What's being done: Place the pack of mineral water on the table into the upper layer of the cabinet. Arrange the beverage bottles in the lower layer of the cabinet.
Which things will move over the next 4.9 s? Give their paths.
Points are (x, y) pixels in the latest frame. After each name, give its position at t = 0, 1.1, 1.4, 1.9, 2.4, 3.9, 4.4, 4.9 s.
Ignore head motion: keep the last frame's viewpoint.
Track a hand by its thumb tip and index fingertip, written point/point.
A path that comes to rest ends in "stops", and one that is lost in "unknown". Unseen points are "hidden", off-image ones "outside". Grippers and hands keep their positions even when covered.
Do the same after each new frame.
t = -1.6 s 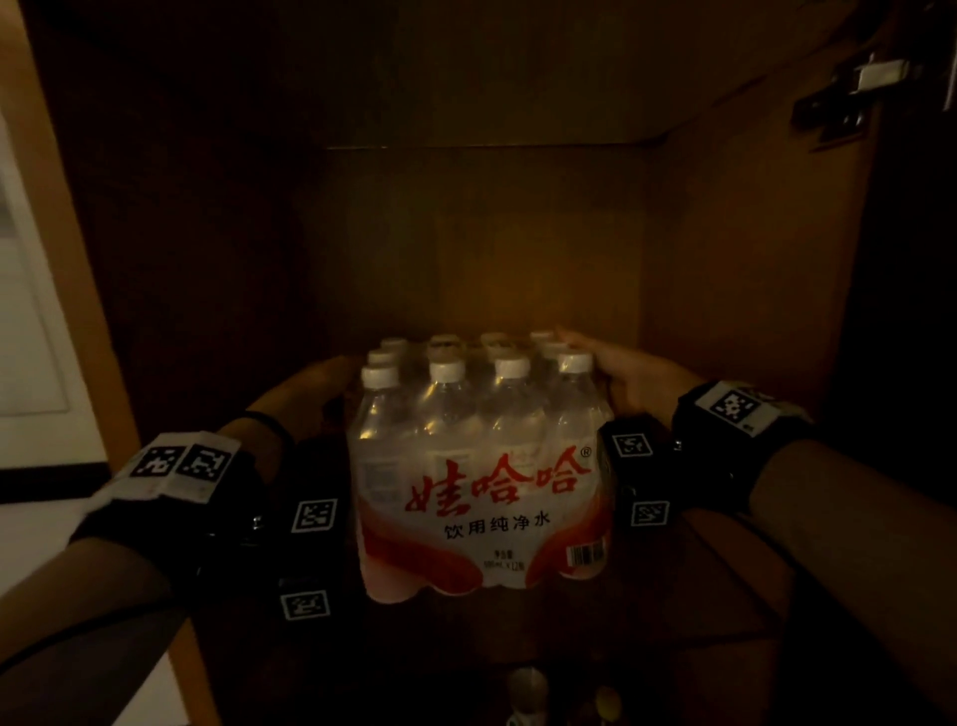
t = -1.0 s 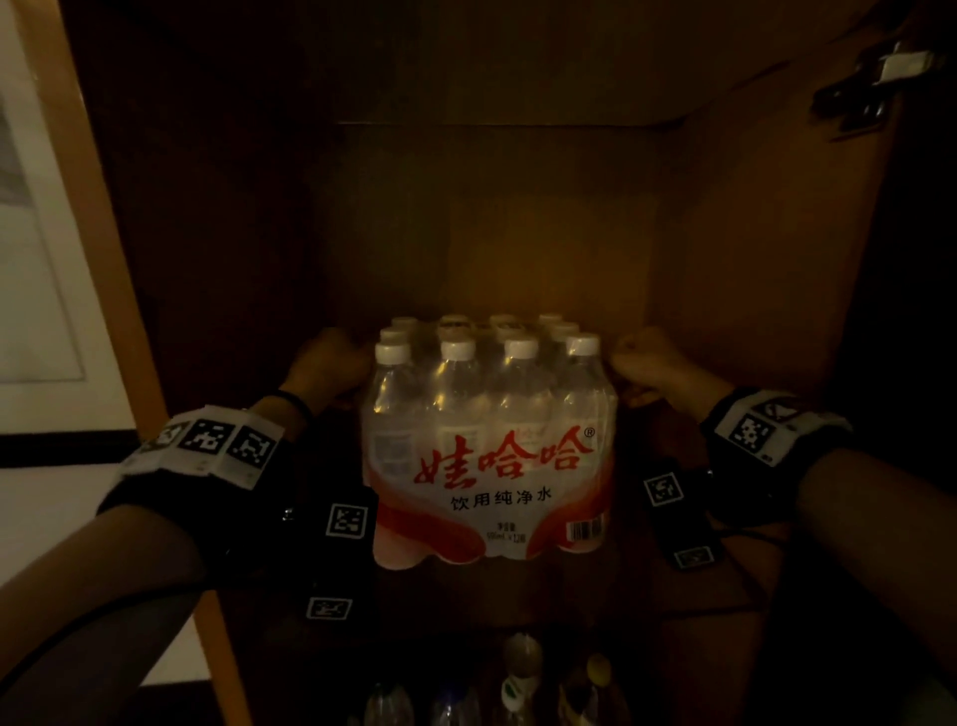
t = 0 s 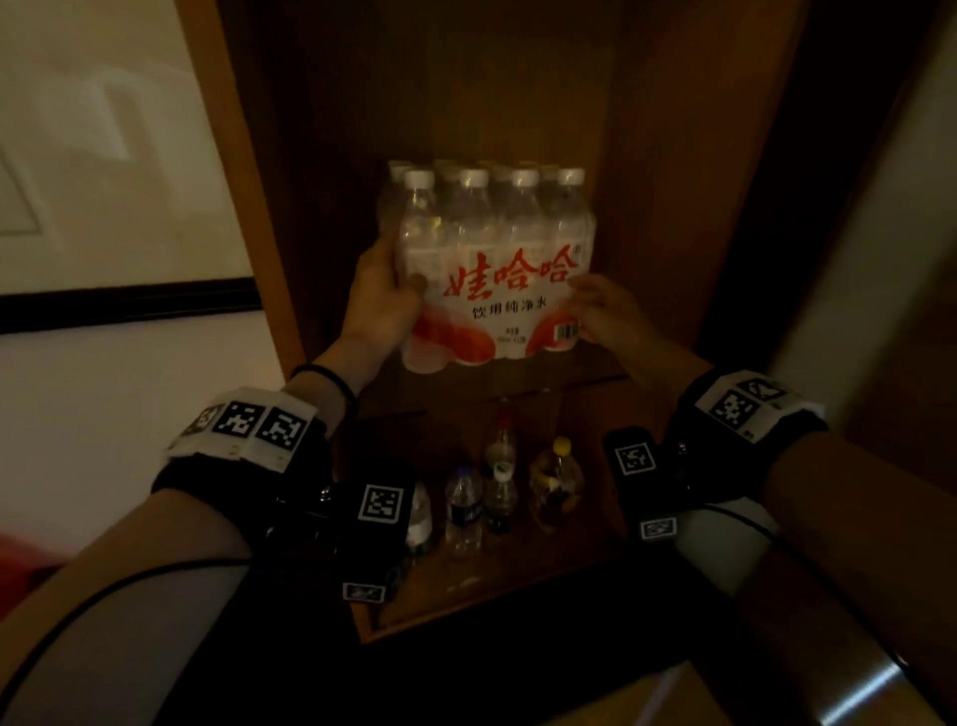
shrink-wrapped pack of mineral water: (490, 266) (496, 333) stops
clear bottle with white-green label: (419, 518) (420, 514) (412, 512) (384, 497) (384, 500) hidden hidden hidden
blue-capped bottle with blue label: (464, 509) (464, 509) (464, 509) (465, 508) (459, 509) (424, 528) stops
small white-capped bottle: (501, 497) (501, 497) (501, 497) (501, 497) (501, 497) (497, 493) (429, 487) hidden
left hand: (431, 262)/(424, 223) (424, 483)/(415, 459) (403, 475)/(405, 463) (389, 475)/(376, 463) (398, 476)/(384, 465) (428, 487)/(417, 484) (433, 495)/(417, 482) (435, 504)/(421, 484)
right hand: (561, 302)/(560, 281) (477, 475)/(482, 459) (467, 482)/(467, 459) (459, 481)/(456, 466) (449, 487)/(444, 472) (486, 483)/(489, 472) (420, 493)/(420, 481) (419, 488)/(410, 486)

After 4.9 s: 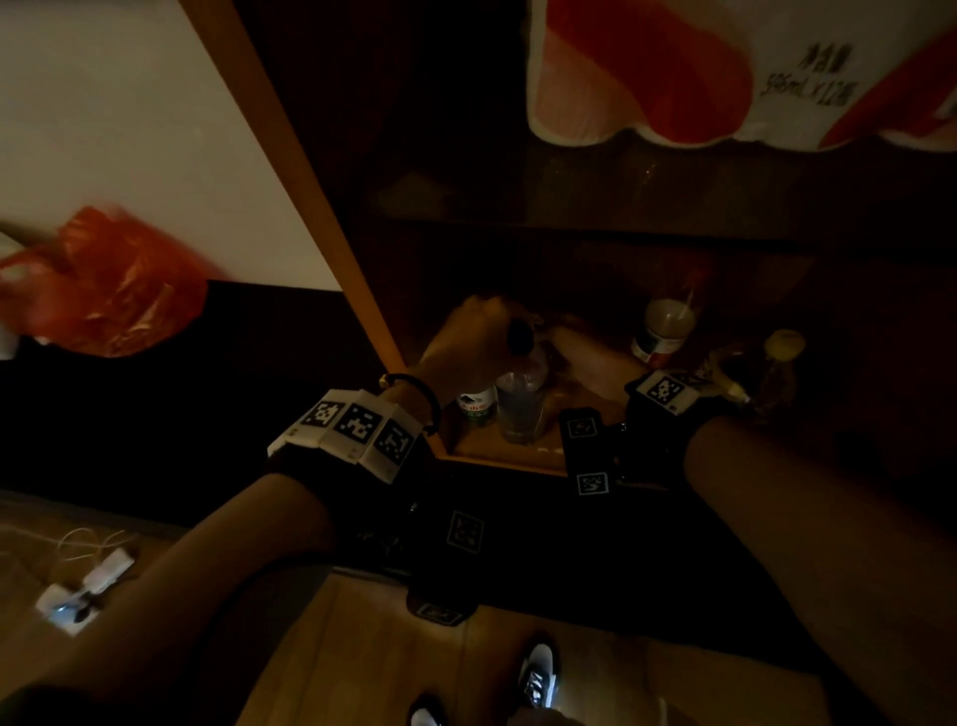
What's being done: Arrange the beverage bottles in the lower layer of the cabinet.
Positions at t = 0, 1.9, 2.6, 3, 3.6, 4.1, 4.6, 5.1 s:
red-capped bottle: (667, 323) (636, 327) (578, 337) stops
yellow-capped bottle: (754, 374) (754, 374) (754, 374) (754, 374) (735, 399) (616, 413) (585, 405) (584, 405)
left hand: (537, 365)/(530, 331) (551, 331)/(532, 303) (550, 332)/(537, 292) (553, 336)/(544, 314) (550, 330)/(540, 315) (551, 329)/(539, 318) (548, 330)/(540, 315) (546, 345)/(529, 313)
right hand: (530, 332)/(519, 325) (636, 291)/(663, 269) (563, 320)/(597, 292) (726, 309)/(719, 280) (744, 352)/(779, 344) (614, 371)/(636, 357) (571, 364)/(590, 345) (576, 388)/(599, 360)

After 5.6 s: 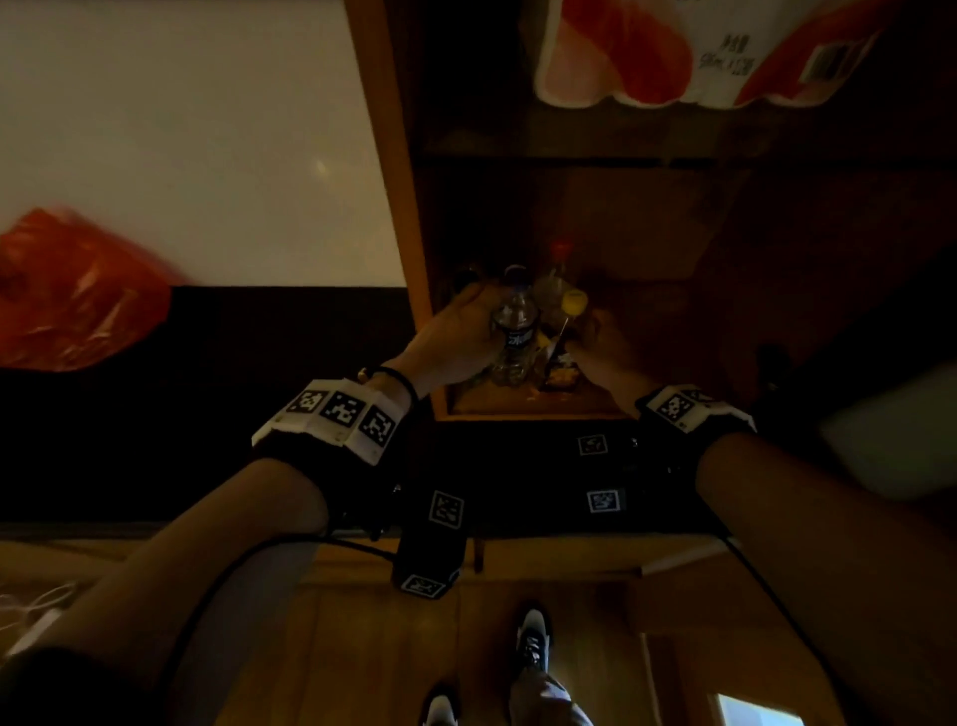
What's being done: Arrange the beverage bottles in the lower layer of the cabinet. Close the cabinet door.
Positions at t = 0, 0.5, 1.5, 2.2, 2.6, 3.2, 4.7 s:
wooden cabinet door with glass panel: (890, 382) (890, 382) outside outside outside (874, 253) (723, 26)
left hand: (501, 330)/(512, 287) (616, 430)/(629, 443) unknown
right hand: (565, 342)/(576, 320) (610, 457)/(602, 453) unknown

